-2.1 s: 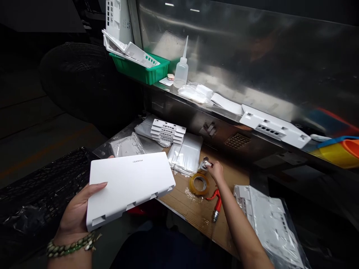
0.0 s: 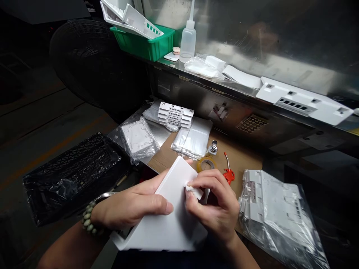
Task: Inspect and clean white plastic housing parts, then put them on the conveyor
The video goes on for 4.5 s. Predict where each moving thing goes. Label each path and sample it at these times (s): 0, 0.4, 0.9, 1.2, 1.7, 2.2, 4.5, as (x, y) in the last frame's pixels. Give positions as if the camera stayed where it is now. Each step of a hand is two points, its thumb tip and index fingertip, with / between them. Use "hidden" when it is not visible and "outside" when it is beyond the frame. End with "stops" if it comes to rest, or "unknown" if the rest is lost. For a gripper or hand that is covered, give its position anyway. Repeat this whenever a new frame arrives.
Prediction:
white Huawei plastic housing: (167, 213) (168, 214) (170, 215) (171, 214) (173, 213) (171, 210) (170, 175)
small white cleaning wipe: (194, 191) (195, 194) (198, 195) (198, 195) (198, 196) (196, 193) (222, 160)
left hand: (174, 205)/(181, 165) (175, 208)/(184, 165) (178, 212)/(190, 171) (180, 212)/(190, 172) (181, 211)/(188, 166) (181, 203)/(184, 166) (133, 163)/(160, 139)
right hand: (191, 189)/(189, 187) (192, 191)/(189, 189) (195, 193)/(194, 192) (195, 192)/(196, 192) (194, 192)/(197, 194) (193, 189)/(196, 190) (223, 156)/(223, 157)

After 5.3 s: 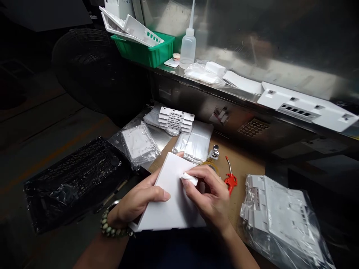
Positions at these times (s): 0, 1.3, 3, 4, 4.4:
white Huawei plastic housing: (173, 196) (174, 204) (145, 169) (172, 210) (173, 219)
small white cleaning wipe: (189, 179) (190, 186) (209, 169) stops
white sponge block: hidden hidden (224, 111) (175, 176) (178, 194)
left hand: (172, 194)/(168, 158) (174, 202)/(173, 163) (125, 163)/(132, 152) (157, 181)/(175, 161) (159, 192)/(177, 167)
right hand: (186, 181)/(186, 177) (188, 185)/(186, 184) (223, 105)/(227, 105) (184, 183)/(176, 182) (187, 197)/(180, 198)

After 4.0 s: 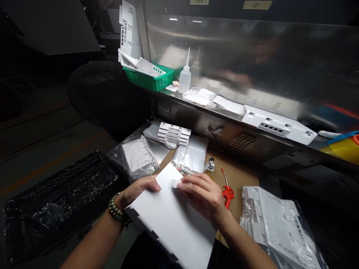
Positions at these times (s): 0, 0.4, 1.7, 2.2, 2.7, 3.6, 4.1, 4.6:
white Huawei plastic housing: (174, 217) (175, 225) (174, 231) (174, 233) (179, 189) (158, 171) (136, 158) (156, 151)
white sponge block: (177, 183) (180, 200) (179, 192) (173, 199) (244, 182) (221, 144) (213, 130) hidden
left hand: (161, 189)/(176, 171) (163, 198)/(177, 176) (158, 201)/(175, 178) (159, 198)/(175, 177) (148, 189)/(153, 160) (146, 170)/(145, 168) (124, 161)/(124, 160) (143, 157)/(143, 154)
right hand: (185, 190)/(178, 189) (188, 204)/(182, 203) (187, 203)/(182, 202) (182, 204)/(176, 203) (248, 182)/(246, 174) (216, 143)/(219, 144) (213, 128)/(214, 128) (212, 133)/(212, 133)

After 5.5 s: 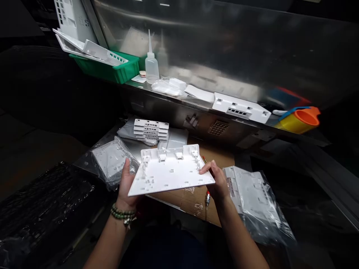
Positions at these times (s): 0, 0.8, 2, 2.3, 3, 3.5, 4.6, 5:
white Huawei plastic housing: (171, 170) (146, 160) (148, 158) (147, 159) (143, 162) (136, 173) (158, 188) (157, 190)
small white cleaning wipe: hidden hidden (149, 193) (149, 196) (151, 193) (194, 166) (158, 173) (150, 177)
left hand: (135, 161)/(150, 157) (130, 173)/(134, 162) (137, 167)/(141, 149) unknown
right hand: (212, 162)/(200, 174) (187, 172)/(188, 170) (151, 198)/(145, 194) (149, 203)/(142, 200) (154, 199)/(148, 196) (200, 168)/(197, 165) (161, 176)/(155, 173) (158, 177)/(152, 174)

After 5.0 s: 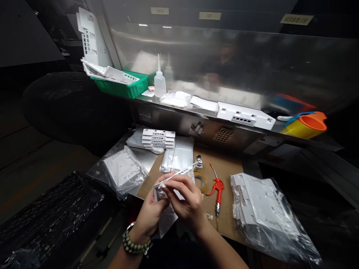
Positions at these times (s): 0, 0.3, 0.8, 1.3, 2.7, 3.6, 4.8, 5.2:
white Huawei plastic housing: (169, 198) (164, 201) (158, 203) (143, 211) (117, 252) (162, 197) (192, 180) (190, 178)
small white cleaning wipe: (163, 185) (206, 165) (201, 163) (199, 183) stops
red air blow gun: (218, 187) (218, 187) (218, 187) (218, 187) (177, 242) (215, 182) stops
left hand: (175, 196)/(171, 175) (155, 202)/(147, 177) (146, 205)/(138, 179) (125, 217)/(121, 191) (104, 263)/(106, 249) (150, 188)/(150, 186) (181, 162)/(181, 161) (181, 158)/(181, 156)
right hand: (171, 185)/(167, 181) (205, 166)/(202, 164) (199, 164)/(198, 165) (215, 187)/(218, 187) (174, 257)/(184, 251) (215, 179)/(216, 178) (200, 189)/(197, 188) (194, 184)/(190, 188)

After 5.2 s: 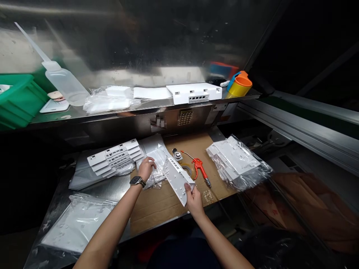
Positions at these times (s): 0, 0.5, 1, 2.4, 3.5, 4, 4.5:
white Huawei plastic housing: (178, 179) (176, 174) (176, 181) (261, 158) (244, 156) stops
clear plastic bag: (156, 161) (163, 163) (171, 174) (270, 167) (256, 161) stops
left hand: (158, 163)/(157, 160) (162, 160)/(164, 152) (159, 165)/(170, 152) (336, 234)/outside unknown
right hand: (186, 184)/(183, 188) (185, 189)/(181, 183) (185, 184)/(180, 182) (285, 165)/(282, 154) outside outside (278, 180)/(269, 173)

